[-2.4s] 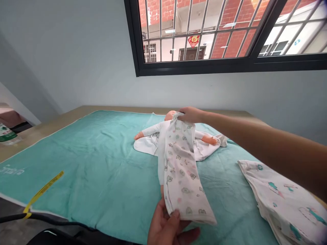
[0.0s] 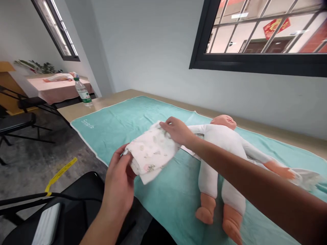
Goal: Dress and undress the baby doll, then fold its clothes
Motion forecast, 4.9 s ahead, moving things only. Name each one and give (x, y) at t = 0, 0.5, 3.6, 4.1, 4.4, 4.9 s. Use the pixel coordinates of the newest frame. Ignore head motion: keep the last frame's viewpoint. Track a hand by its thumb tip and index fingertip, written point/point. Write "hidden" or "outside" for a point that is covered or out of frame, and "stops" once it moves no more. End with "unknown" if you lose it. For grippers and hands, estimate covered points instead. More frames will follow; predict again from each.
white patterned baby pants: (152, 151) (136, 156) (140, 149) stops
baby doll with white body: (224, 144) (224, 144) hidden hidden (210, 115) (210, 115)
white long-sleeved baby shirt: (255, 163) (255, 163) (255, 163) (255, 163) (255, 163) (227, 159)
right hand: (160, 122)/(165, 128) (134, 144)/(132, 138) unknown

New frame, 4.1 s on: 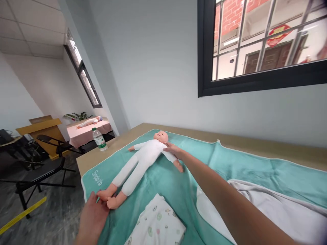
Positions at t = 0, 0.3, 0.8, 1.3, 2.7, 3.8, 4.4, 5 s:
white long-sleeved baby shirt: (268, 211) (268, 211) outside (258, 225) (268, 226) (287, 237) (266, 221) (267, 223)

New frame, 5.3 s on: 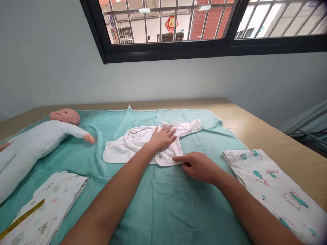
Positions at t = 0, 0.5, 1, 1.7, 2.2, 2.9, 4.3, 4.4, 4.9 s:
white long-sleeved baby shirt: (148, 141) (154, 144) (147, 145) (152, 147) (155, 147) stops
left hand: (176, 137)/(176, 129) (140, 137)/(139, 136) (116, 144)/(108, 149) (122, 145)/(130, 136) (127, 145)/(135, 141) (141, 153)/(144, 151) (149, 153)/(149, 156) (139, 147)/(142, 143) (102, 139)/(106, 135)
right hand: (184, 165)/(174, 162) (170, 168)/(169, 149) (165, 155)/(166, 149) (139, 129)/(139, 131) (138, 129)/(138, 133) (144, 132)/(140, 129) (154, 128)/(152, 120) (152, 129)/(149, 122) (152, 127)/(150, 126)

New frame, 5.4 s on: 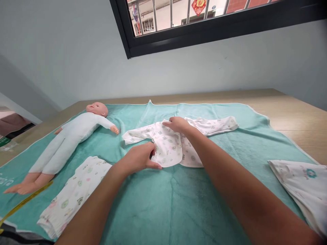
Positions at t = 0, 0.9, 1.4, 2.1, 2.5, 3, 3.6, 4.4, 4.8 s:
left hand: (161, 168)/(152, 158) (150, 157)/(160, 152) (163, 150)/(163, 154) (173, 169)/(176, 152) (165, 159)/(176, 153) (162, 156)/(173, 152) (170, 165)/(176, 160) (134, 137)/(132, 134) (125, 124)/(125, 124)
right hand: (163, 124)/(169, 126) (167, 117)/(169, 123) (165, 122)/(165, 123) (164, 123)/(163, 117) (164, 124)/(163, 116) (166, 122)/(162, 117) (165, 118)/(164, 120) (158, 120)/(155, 118) (152, 127)/(153, 120)

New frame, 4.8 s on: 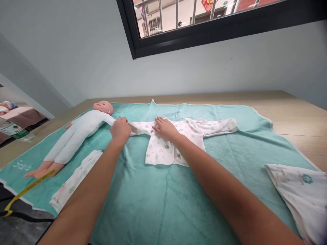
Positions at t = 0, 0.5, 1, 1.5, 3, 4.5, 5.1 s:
white long-sleeved baby shirt: (174, 143) (175, 144) (174, 143) (175, 144) (173, 143) (177, 137) (175, 143)
left hand: (128, 123)/(128, 123) (167, 139)/(166, 129) (137, 129)/(134, 129) (126, 123)/(126, 125) (130, 122)/(128, 123) (189, 160)/(195, 148) (167, 135)/(166, 129)
right hand: (153, 127)/(155, 120) (164, 124)/(165, 119) (162, 125)/(166, 116) (152, 130)/(159, 121) (170, 113)/(166, 114) (156, 127)/(158, 120) (165, 120)/(168, 123)

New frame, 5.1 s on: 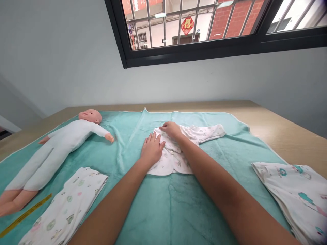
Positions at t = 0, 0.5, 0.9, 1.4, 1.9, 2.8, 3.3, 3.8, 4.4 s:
white long-sleeved baby shirt: (171, 150) (172, 150) (177, 150) (179, 149) (178, 149) (175, 151) (177, 150) stops
left hand: (164, 142)/(161, 136) (164, 142)/(160, 136) (164, 142)/(160, 136) (163, 142)/(161, 136) (164, 142)/(161, 137) (162, 143)/(167, 138) (167, 144)/(166, 135) (178, 154)/(181, 145) (179, 149)/(180, 141)
right hand: (160, 127)/(162, 130) (164, 124)/(163, 127) (178, 126)/(180, 124) (214, 129)/(221, 130) (226, 130)/(228, 132) (180, 143)/(176, 137) (194, 140)/(188, 133) (190, 140)/(182, 131) (189, 144)/(180, 135)

